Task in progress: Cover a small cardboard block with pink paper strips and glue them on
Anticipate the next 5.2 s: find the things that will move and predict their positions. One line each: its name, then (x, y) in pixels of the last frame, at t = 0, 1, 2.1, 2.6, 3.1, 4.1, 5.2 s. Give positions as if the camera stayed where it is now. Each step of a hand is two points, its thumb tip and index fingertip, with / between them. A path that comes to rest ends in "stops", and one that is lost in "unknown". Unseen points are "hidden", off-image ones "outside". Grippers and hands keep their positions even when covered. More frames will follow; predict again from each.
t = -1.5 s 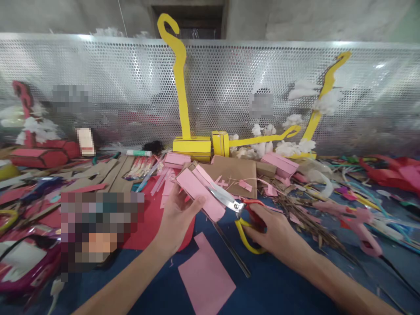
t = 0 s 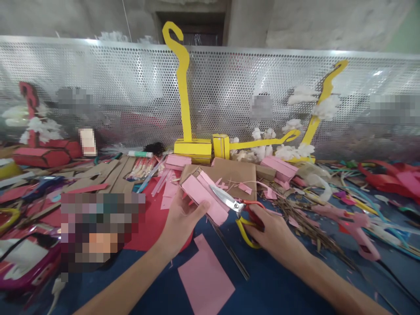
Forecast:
pink paper-covered cardboard block: (205, 197) (210, 202) (213, 205) stops
left hand: (209, 200)/(199, 181) (213, 205)/(203, 183) (218, 210)/(205, 182) (217, 211)/(205, 183) (218, 212)/(205, 183) (218, 210)/(204, 181) (213, 206)/(207, 187)
right hand: (247, 222)/(246, 215) (248, 220)/(247, 213) (249, 222)/(248, 219) (246, 219)/(245, 204) (246, 221)/(246, 213) (247, 221)/(246, 216) (248, 219)/(250, 219)

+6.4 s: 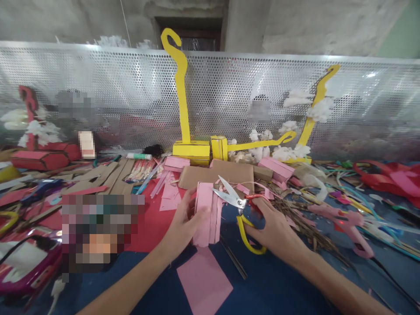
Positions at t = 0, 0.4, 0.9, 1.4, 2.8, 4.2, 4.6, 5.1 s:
pink paper-covered cardboard block: (207, 214) (207, 214) (207, 212) (205, 210) (206, 209) (205, 201) stops
scissors with red and yellow handles: (243, 209) (244, 209) (252, 202) (245, 209) (254, 199) (238, 214) stops
left hand: (207, 205)/(204, 189) (207, 205)/(202, 188) (209, 203)/(208, 193) (208, 204)/(205, 190) (204, 199)/(206, 188) (206, 201)/(198, 183) (205, 200)/(197, 183) (206, 202)/(195, 183)
right hand: (245, 221)/(247, 207) (247, 218)/(248, 210) (244, 217)/(252, 200) (245, 219)/(248, 203) (253, 209)/(256, 200) (243, 227)/(243, 220) (244, 225)/(243, 218) (244, 227)/(243, 213)

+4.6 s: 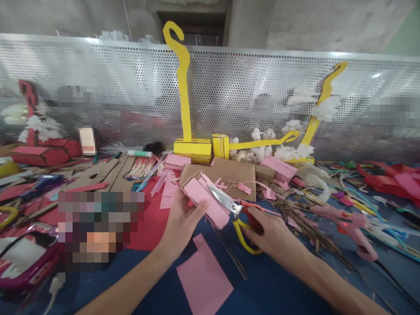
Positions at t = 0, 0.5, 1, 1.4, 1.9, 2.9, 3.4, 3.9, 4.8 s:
pink paper-covered cardboard block: (206, 199) (208, 200) (209, 201) (209, 202) (209, 202) (202, 194) (198, 193) (202, 207) (207, 233)
scissors with red and yellow handles: (239, 213) (240, 213) (241, 212) (241, 212) (241, 213) (245, 208) (248, 207) (244, 226) (240, 241)
left hand: (207, 199)/(198, 181) (208, 201)/(196, 181) (209, 204)/(196, 182) (210, 204)/(198, 181) (211, 204)/(196, 179) (197, 193)/(191, 179) (189, 187)/(195, 184) (199, 199)/(208, 197) (205, 220)/(220, 215)
right hand: (246, 225)/(244, 218) (245, 227)/(245, 213) (247, 225)/(245, 216) (249, 225)/(244, 214) (248, 225)/(244, 214) (249, 221)/(251, 208) (251, 222)/(256, 217) (253, 239)/(248, 221) (253, 249)/(250, 242)

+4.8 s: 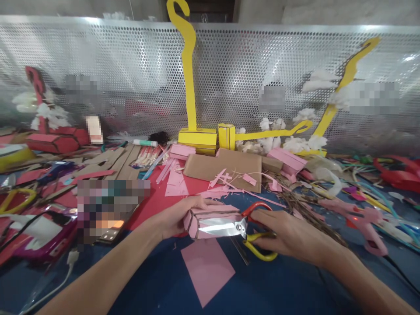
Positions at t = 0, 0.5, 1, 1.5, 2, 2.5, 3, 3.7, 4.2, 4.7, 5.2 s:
pink paper-covered cardboard block: (211, 220) (212, 219) (207, 187) (203, 184) (200, 182) (199, 176) (199, 176) (197, 173) (198, 173) (203, 177) (206, 178)
scissors with red and yellow handles: (243, 229) (243, 225) (261, 194) (253, 201) (255, 193) (242, 203) (243, 203) (246, 201) (245, 205) (245, 209) (245, 210)
left hand: (210, 208)/(224, 204) (211, 205)/(226, 201) (205, 188)/(211, 182) (211, 194)/(205, 170) (205, 191)/(203, 167) (208, 187)/(195, 169) (208, 187)/(193, 168) (205, 184)/(192, 168) (199, 180)/(196, 178) (205, 183)/(204, 171) (212, 190)/(211, 172)
right hand: (256, 237)/(253, 230) (255, 231)/(255, 227) (255, 208)/(262, 192) (256, 211)/(256, 196) (256, 206)/(257, 192) (248, 217)/(249, 208) (248, 216)/(250, 211) (250, 210)/(252, 208) (250, 217)/(247, 199) (251, 211)/(248, 209) (249, 212)/(248, 212)

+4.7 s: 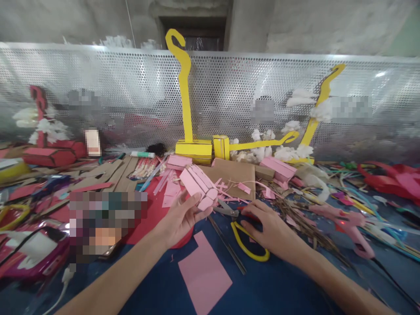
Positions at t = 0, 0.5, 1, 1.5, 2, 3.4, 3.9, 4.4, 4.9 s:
pink hot glue gun: (346, 221) (346, 221) (346, 221) (346, 221) (331, 207) hidden (266, 221) stops
left hand: (201, 193)/(200, 181) (207, 200)/(206, 183) (203, 195)/(202, 186) (208, 197)/(207, 193) (204, 194)/(202, 193) (202, 194)/(207, 191) stops
right hand: (246, 219)/(243, 217) (244, 220)/(243, 221) (246, 220)/(242, 217) (360, 228)/(369, 231) (333, 211)/(346, 224) unknown

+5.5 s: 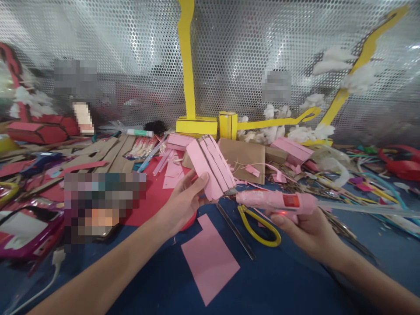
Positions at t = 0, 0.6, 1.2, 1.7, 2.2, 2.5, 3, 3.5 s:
pink paper-covered cardboard block: (211, 168) (210, 168) (211, 169) (213, 170) (211, 173) (213, 175) (216, 178) (217, 179)
pink hot glue gun: (280, 206) (285, 206) (282, 205) (281, 203) (288, 199) (292, 196) (287, 200) (287, 201)
left hand: (208, 175)/(211, 172) (207, 172)/(211, 169) (207, 175)/(214, 172) (208, 175)/(215, 173) (200, 172)/(212, 171) (204, 175)/(215, 171) (206, 177)/(218, 177) (207, 178)/(221, 177)

